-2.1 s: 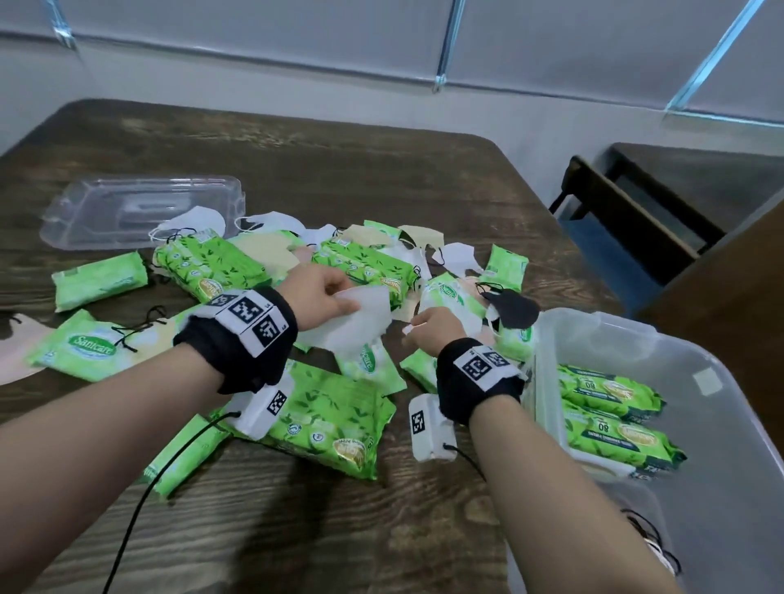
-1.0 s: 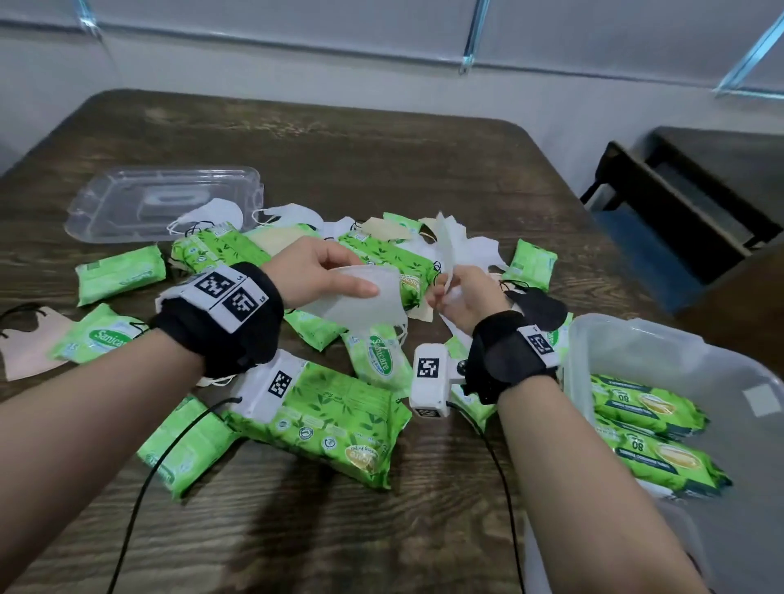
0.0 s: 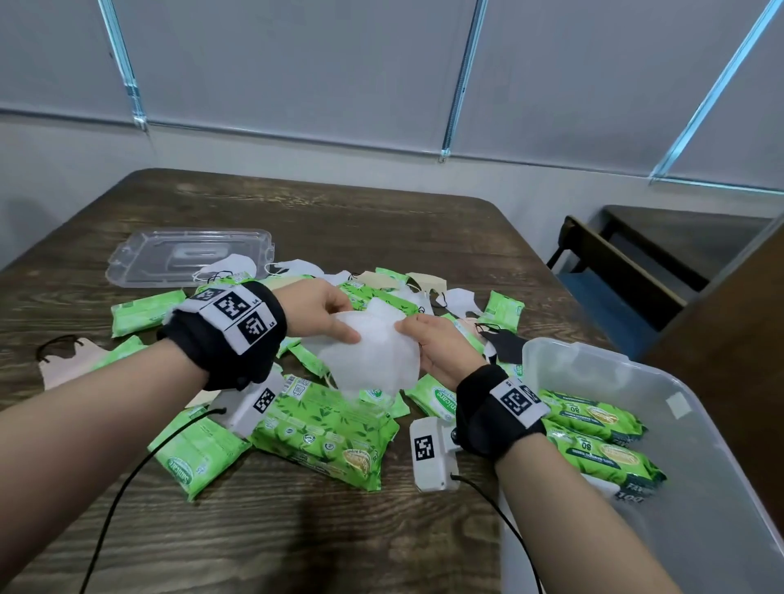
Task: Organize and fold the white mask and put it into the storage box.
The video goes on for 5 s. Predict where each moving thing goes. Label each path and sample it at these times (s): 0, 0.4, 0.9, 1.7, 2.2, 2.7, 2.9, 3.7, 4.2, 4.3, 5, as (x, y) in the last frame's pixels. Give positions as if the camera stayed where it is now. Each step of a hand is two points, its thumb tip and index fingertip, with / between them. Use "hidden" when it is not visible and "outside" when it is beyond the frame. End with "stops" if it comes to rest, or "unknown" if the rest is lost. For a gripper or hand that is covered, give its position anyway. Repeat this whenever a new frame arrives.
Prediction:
stack of white masks: (370, 353) (349, 291) (364, 323) (361, 339) (367, 343) (364, 334) (368, 324) (369, 331) (376, 317) (378, 319) (378, 326)
white mask: hidden hidden hidden (442, 355) (443, 357) (428, 342) (403, 334) hidden hidden hidden hidden
left hand: (360, 336)/(346, 332) (346, 278)/(340, 275) (383, 309)/(374, 304) (364, 321)/(365, 319) (374, 327)/(370, 324) (376, 317)/(369, 314) (376, 307)/(371, 293) (381, 293)/(358, 277) (382, 302)/(378, 299) (386, 305)/(381, 302) (388, 315)/(382, 309)
right hand: (395, 326)/(404, 334) (400, 330)/(397, 329) (381, 312)/(372, 313) (452, 370)/(457, 365) (444, 379)/(461, 365) (436, 338)/(436, 337) (406, 328)/(406, 326) (373, 311)/(368, 306) (451, 342)/(456, 346) (462, 351)/(474, 351) (475, 340)/(487, 337)

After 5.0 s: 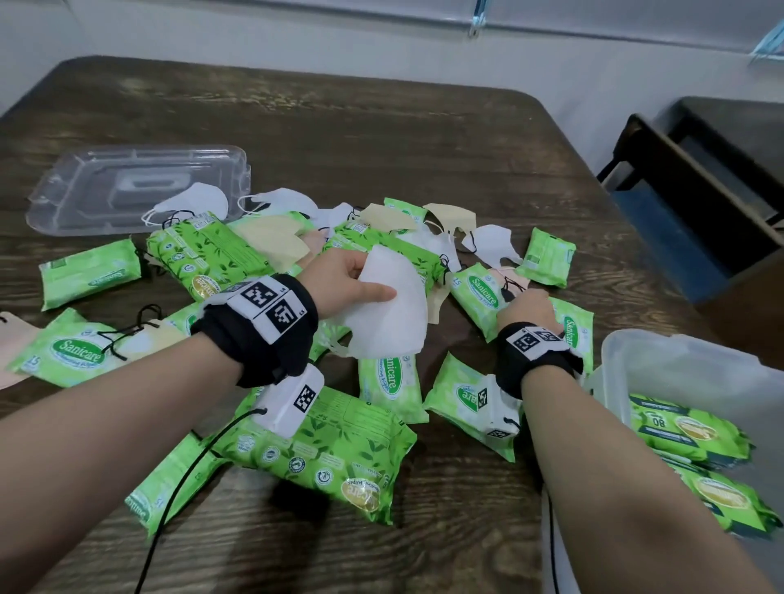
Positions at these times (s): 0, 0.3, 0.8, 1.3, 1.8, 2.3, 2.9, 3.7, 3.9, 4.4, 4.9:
stack of white masks: (387, 309) (378, 307) (383, 348) (363, 352) (382, 313) (392, 317) (395, 280) (412, 290) (409, 293) (404, 287) (398, 289)
white mask: hidden (480, 311) (412, 360) hidden hidden hidden hidden hidden hidden hidden hidden
left hand: (403, 294)/(393, 282) (385, 283)/(376, 270) (389, 303)/(363, 319) (387, 328)/(371, 316) (377, 259)/(356, 291) (389, 238)/(365, 278) (403, 263)/(396, 255) (415, 274)/(412, 268) (413, 277)/(407, 273) (409, 268)/(404, 267) (398, 264)/(391, 273)
right hand: (517, 307)/(533, 302) (504, 282)/(499, 297) (416, 335)/(424, 350) (394, 323)/(405, 300) (432, 272)/(443, 278) (403, 261)/(412, 265) (484, 263)/(479, 262) (493, 275)/(497, 276) (491, 281)/(495, 287) (491, 273)/(493, 273) (484, 229)/(496, 231)

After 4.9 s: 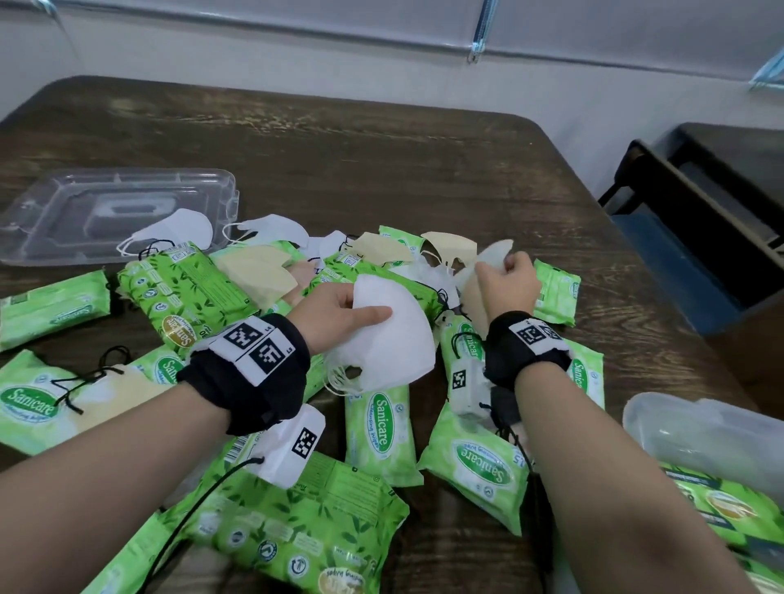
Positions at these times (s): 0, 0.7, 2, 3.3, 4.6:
stack of white masks: (390, 337) (302, 432) (299, 411) (307, 453) (334, 394)
white mask: (488, 269) (387, 391) (381, 463) hidden hidden
left hand: (390, 310)/(382, 319) (299, 400)/(296, 390) (244, 361)/(245, 373) (311, 413)/(315, 373) (342, 381)/(337, 362)
right hand: (486, 266)/(498, 269) (402, 384)/(400, 383) (367, 410)/(359, 377) (328, 419)/(331, 454) (353, 388)/(349, 382)

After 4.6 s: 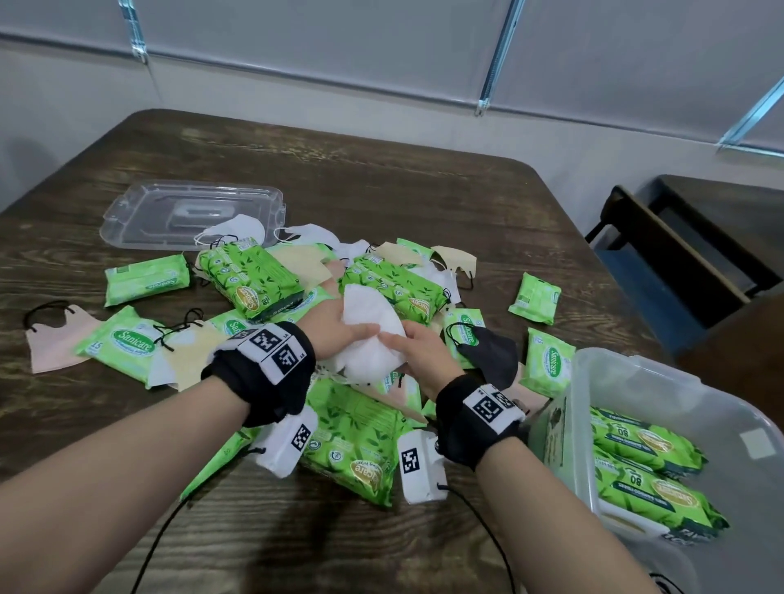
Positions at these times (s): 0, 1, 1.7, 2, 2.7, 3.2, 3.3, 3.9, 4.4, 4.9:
stack of white masks: (368, 337) (375, 299) (369, 298) (368, 289) (363, 338) (366, 334) (369, 333) (378, 295) (377, 286) (379, 293)
white mask: (439, 277) (426, 272) (434, 266) (454, 247) (399, 336) hidden hidden hidden hidden hidden
left hand: (376, 323)/(371, 315) (386, 282)/(377, 279) (377, 281)/(371, 277) (379, 271)/(365, 265) (377, 328)/(372, 314) (381, 318)/(373, 306) (387, 311)/(379, 295) (390, 286)/(380, 277) (380, 272)/(377, 276) (380, 278)/(373, 284)
right hand: (381, 335)/(377, 333) (446, 290)/(437, 278) (455, 264)/(453, 269) (473, 244)/(471, 248) (381, 318)/(371, 339) (403, 309)/(393, 317) (400, 293)/(381, 314) (405, 262)/(396, 275) (438, 272)/(442, 272) (434, 285)/(430, 275)

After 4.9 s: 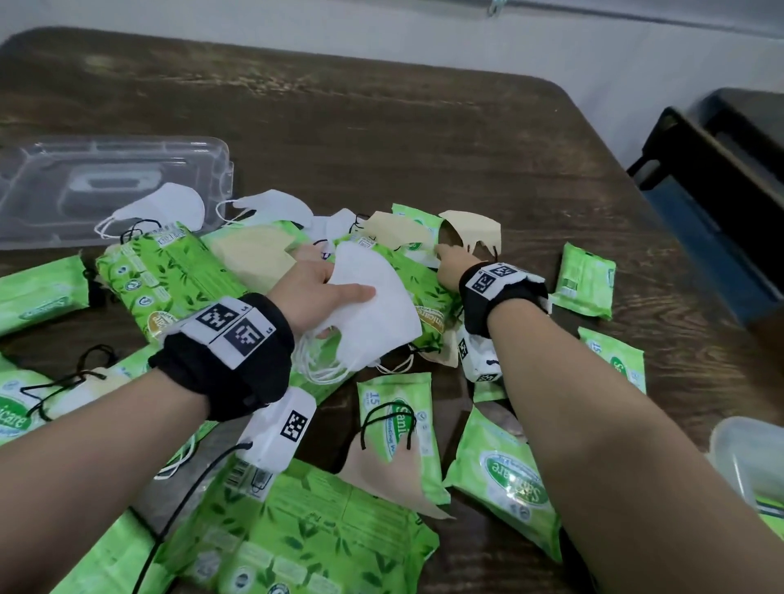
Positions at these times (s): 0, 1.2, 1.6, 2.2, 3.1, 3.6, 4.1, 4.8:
stack of white masks: (370, 310) (358, 397) (398, 483) outside (678, 541) (716, 584) (642, 559) outside
clear plastic storage box: (753, 472) (753, 472) (753, 472) (753, 472) (753, 472) (657, 591) hidden hidden
white mask: (425, 256) (481, 284) hidden hidden hidden hidden hidden hidden
left hand: (370, 288)/(361, 294) (388, 472)/(366, 327) (444, 441)/(405, 364) outside (714, 519)/(691, 472) outside/(744, 500) (735, 547)/(689, 475) outside/(694, 560)
right hand: (447, 272)/(440, 256) (476, 349)/(464, 300) (510, 457)/(461, 441) outside/(759, 475) outside (594, 530)/(592, 497) outside outside/(529, 532)

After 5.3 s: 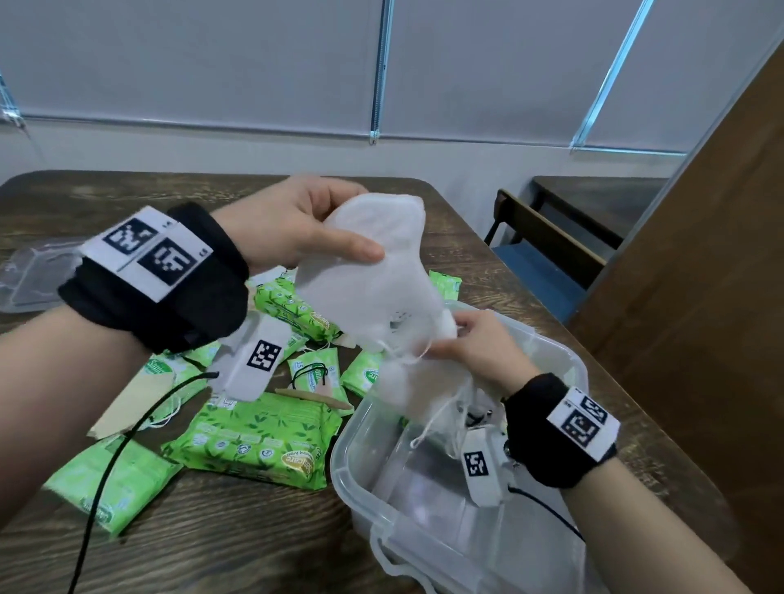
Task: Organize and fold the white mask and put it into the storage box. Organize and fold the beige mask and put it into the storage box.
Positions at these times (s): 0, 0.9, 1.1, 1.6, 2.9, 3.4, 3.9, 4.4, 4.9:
stack of white masks: (374, 272) (414, 342) (412, 343) (426, 352) (422, 491) (426, 492) (432, 483) stops
clear plastic storage box: (463, 453) (463, 453) (463, 453) (463, 453) (468, 455) (466, 454) (468, 454) (473, 435) (474, 393)
left hand: (386, 273)/(386, 240) (431, 285)/(427, 272) (420, 287)/(419, 266) (390, 377)/(408, 312) (392, 387)/(419, 353) (393, 389)/(420, 354) (399, 374)/(393, 337) (335, 369)/(337, 366) (159, 361)/(162, 358)
right hand: (415, 356)/(422, 342) (427, 280)/(407, 279) (412, 309)/(398, 307) (418, 337)/(407, 320) (444, 509)/(422, 442) (475, 504)/(465, 498) (415, 379)/(416, 389) (392, 352)/(402, 348) (399, 348)/(408, 350)

